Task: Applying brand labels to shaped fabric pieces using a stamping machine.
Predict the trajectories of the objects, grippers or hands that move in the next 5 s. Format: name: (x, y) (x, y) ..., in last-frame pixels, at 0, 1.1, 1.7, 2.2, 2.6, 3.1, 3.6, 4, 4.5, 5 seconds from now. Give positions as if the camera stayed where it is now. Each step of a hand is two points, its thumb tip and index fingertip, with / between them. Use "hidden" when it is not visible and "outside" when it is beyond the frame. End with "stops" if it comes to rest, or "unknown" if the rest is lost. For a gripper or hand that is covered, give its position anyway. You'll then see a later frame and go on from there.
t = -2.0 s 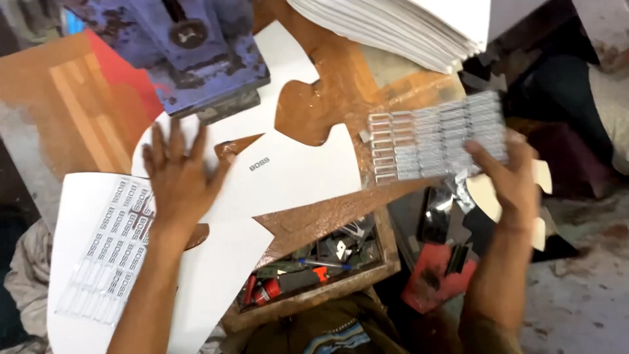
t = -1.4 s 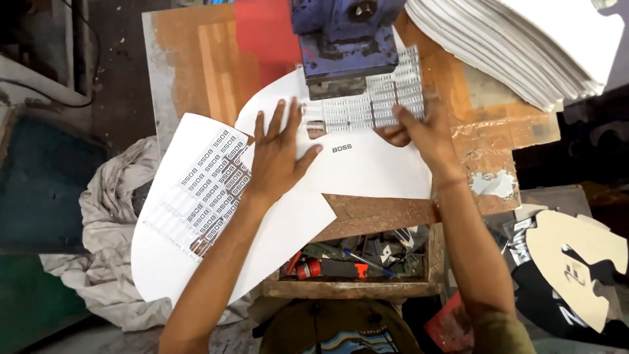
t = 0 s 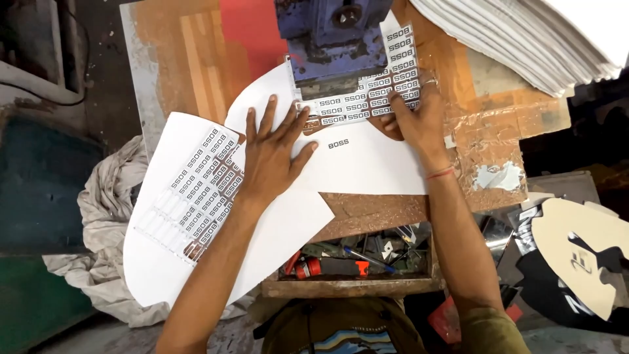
clear BOSS label sheet: (360, 87) (363, 90) (363, 90) (363, 90) (363, 90) (363, 90) (275, 108) (194, 157) (179, 172) (179, 172)
clear BOSS label sheet: (192, 195) (197, 250) (322, 238) (437, 162) (439, 164) (466, 168) (486, 172) stops
white shaped fabric piece: (204, 246) (203, 277) (322, 205) (270, 228) (122, 309) hidden hidden hidden hidden hidden
white shaped fabric piece: (319, 131) (319, 131) (319, 131) (319, 131) (319, 131) (319, 131) (262, 156) (191, 217) (184, 229) (184, 229)
white shaped fabric piece: hidden hidden hidden hidden hidden hidden hidden outside (342, 179) (323, 125)
left hand: (315, 143)/(305, 108) (145, 288)/(122, 234) (291, 157)/(300, 163) (212, 216)/(157, 183) (88, 321)/(52, 312) (274, 108)/(242, 74) (213, 128)/(188, 86) (196, 182)/(159, 140) (331, 175)/(288, 114) (312, 113)/(264, 61)
right hand: (394, 93)/(401, 75) (376, 242)/(388, 187) (346, 252)/(323, 246) (471, 154)/(485, 148) (481, 151)/(490, 149) (504, 158)/(516, 158) (514, 15)/outside (576, 61)/(573, 45) (386, 182)/(395, 142) (365, 123)/(380, 78)

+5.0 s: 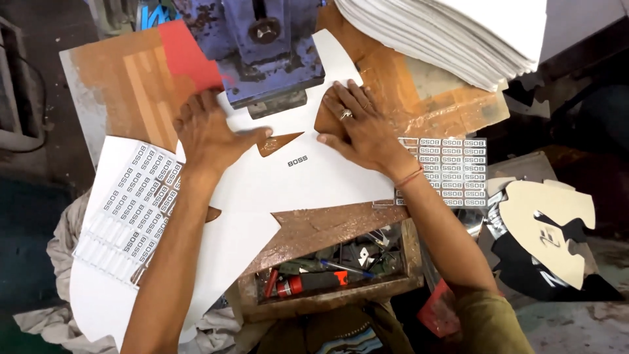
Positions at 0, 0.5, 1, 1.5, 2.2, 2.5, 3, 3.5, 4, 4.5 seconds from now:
clear BOSS label sheet: (133, 211) (133, 211) (133, 211) (133, 211) (133, 211) (133, 211) (133, 211) (150, 212) (267, 247) (262, 353)
clear BOSS label sheet: (437, 173) (483, 185) (305, 135) (300, 107) (301, 105) (303, 104) (304, 106) (309, 109) stops
white shaped fabric piece: (152, 270) (152, 270) (152, 270) (152, 270) (152, 270) (152, 270) (152, 270) (156, 263) (263, 220) (281, 218)
white shaped fabric piece: (280, 148) (251, 156) stops
left hand: (268, 137)/(215, 94) (275, 157)/(249, 119) (267, 160)/(251, 128) (270, 160)/(254, 128) (268, 160)/(255, 127) (268, 159)/(255, 127) (269, 161)/(257, 130) (154, 200)/(126, 160) (221, 243)/(233, 222) (240, 173)/(248, 180)
right hand: (319, 140)/(328, 97) (516, 195)/(523, 192) (346, 130)/(349, 113) (343, 98)/(342, 84) (342, 97)/(341, 84) (343, 95)/(343, 82) (344, 97)/(343, 84) (382, 146)/(380, 132) (305, 220)/(279, 184) (326, 315)/(309, 325)

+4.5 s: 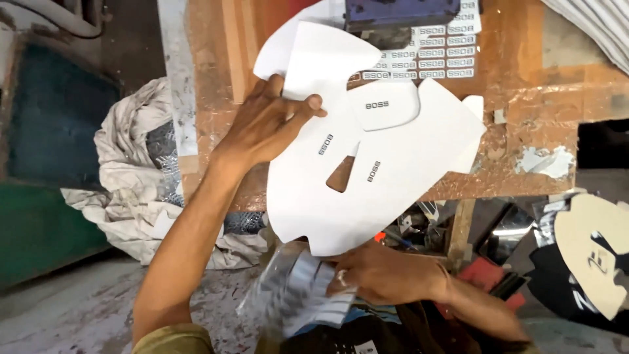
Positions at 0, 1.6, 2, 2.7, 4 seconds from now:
clear BOSS label sheet: (295, 293) (554, 164) (554, 164) (554, 164) (376, 104)
clear BOSS label sheet: (423, 45) (313, 70) (204, 130) stops
white shaped fabric piece: (364, 90) (295, 117) (207, 189) (198, 192) (198, 192)
white shaped fabric piece: hidden hidden outside (365, 115) (350, 89)
left hand: (317, 105)/(316, 117) (247, 71)/(224, 46) (185, 149)/(141, 109) (343, 104)/(302, 36) (330, 106)/(336, 62)
right hand: (361, 275)/(341, 280) outside outside (410, 114)/(428, 64) (425, 116)/(428, 98)

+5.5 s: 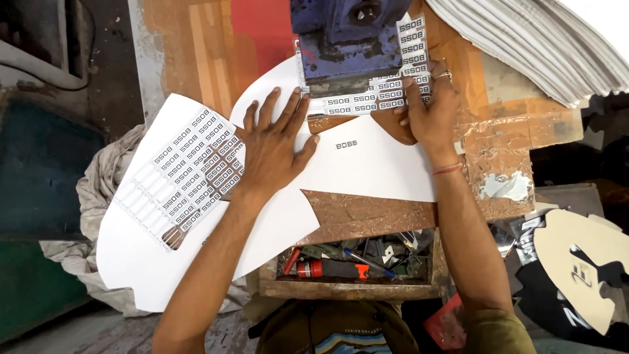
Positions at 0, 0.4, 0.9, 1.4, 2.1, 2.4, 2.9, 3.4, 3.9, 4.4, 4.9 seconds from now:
clear BOSS label sheet: (366, 79) (369, 80) (362, 84) (362, 84) (362, 84) (362, 84) (362, 84) (286, 91) (200, 158) (191, 168) (191, 168)
clear BOSS label sheet: (184, 177) (184, 177) (182, 195) (309, 227) (374, 228) (414, 151) (459, 159) (486, 182) stops
white shaped fabric piece: (182, 234) (182, 234) (184, 249) (301, 217) (297, 213) (121, 279) (136, 235) stops
white shaped fabric piece: (327, 128) (327, 128) (327, 128) (327, 128) (327, 128) (327, 128) (327, 128) (288, 139) (186, 224) (192, 228) (192, 228)
white shaped fabric piece: hidden hidden hidden hidden hidden hidden hidden hidden (616, 129) (342, 181) (335, 129)
left hand: (316, 138)/(304, 98) (317, 140)/(305, 99) (172, 196)/(151, 148) (279, 194)/(276, 181) (264, 171)/(260, 146) (84, 284)/(41, 283) (234, 105)/(199, 75) (249, 93)/(225, 64) (231, 165)/(212, 118) (332, 172)/(298, 105) (324, 114)/(293, 64)
right hand: (408, 75)/(413, 67) (409, 79)/(414, 71) (439, 164)/(442, 154) (355, 200)/(348, 153) (403, 213)/(407, 205) (470, 153)/(462, 151) (499, 156)/(499, 153) (548, 22)/outside (476, 174)/(458, 146) (383, 171)/(389, 128) (392, 134)/(407, 98)

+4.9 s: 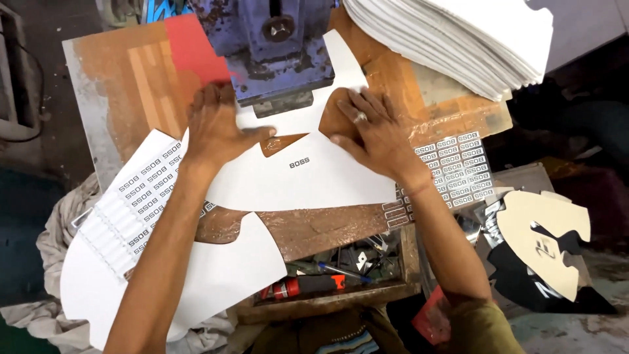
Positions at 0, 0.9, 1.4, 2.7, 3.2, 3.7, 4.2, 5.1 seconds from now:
clear BOSS label sheet: (140, 205) (140, 205) (140, 205) (140, 205) (144, 217) (274, 185) (299, 342) (395, 141)
clear BOSS label sheet: (437, 177) (306, 137) (304, 96) (305, 96) (314, 93) stops
white shaped fabric piece: (147, 270) (147, 270) (147, 270) (147, 270) (149, 277) (278, 229) (291, 217) (104, 292)
left hand: (272, 134)/(233, 91) (261, 162)/(246, 123) (263, 156)/(247, 122) (263, 156)/(247, 122) (139, 227)/(110, 176) (249, 192)/(241, 177) (263, 172)/(259, 170) (107, 200)/(53, 195)
right hand: (338, 144)/(346, 108) (344, 138)/(352, 120) (344, 95)/(347, 87) (344, 95)/(346, 85) (394, 154)/(392, 142) (303, 178)/(309, 150) (348, 290)/(335, 286) (452, 148)/(443, 149)

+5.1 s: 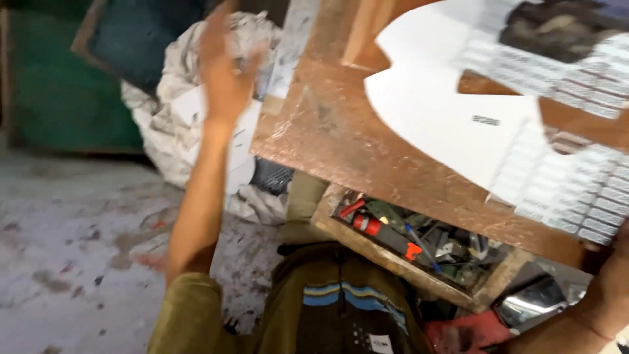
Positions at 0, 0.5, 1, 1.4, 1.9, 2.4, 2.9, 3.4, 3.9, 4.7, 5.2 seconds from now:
clear BOSS label sheet: (565, 182) (603, 239) (603, 239) (603, 239) (603, 239) (601, 247) (451, 135) (531, 54) (536, 59) (538, 56) (546, 47)
clear BOSS label sheet: (555, 71) (525, 86) (322, 73) stops
white shaped fabric piece: (477, 93) (448, 115) (287, 135) (287, 135) (287, 135) (287, 135) (287, 135) (287, 135) (287, 135) (287, 135) (288, 128)
white shaped fabric piece: hidden hidden outside (450, 172) (460, 107) stops
left hand: (263, 57)/(229, 23) (466, 41)/(463, 10) (296, 87)/(269, 30) (436, 147)/(430, 85) (457, 82)/(445, 9) (450, 97)/(450, 46) (438, 114)/(467, 78) (448, 113)/(454, 63) (448, 112)/(458, 66) (446, 111)/(457, 67) (318, 81)/(322, 19)
right hand: (625, 230)/(610, 225) outside outside (483, 248)/(498, 212) (521, 125)/(566, 83) outside (522, 177)/(524, 159) (579, 90)/(586, 76) (589, 89)/(600, 77) (590, 88)/(599, 76) (584, 165)/(598, 150)

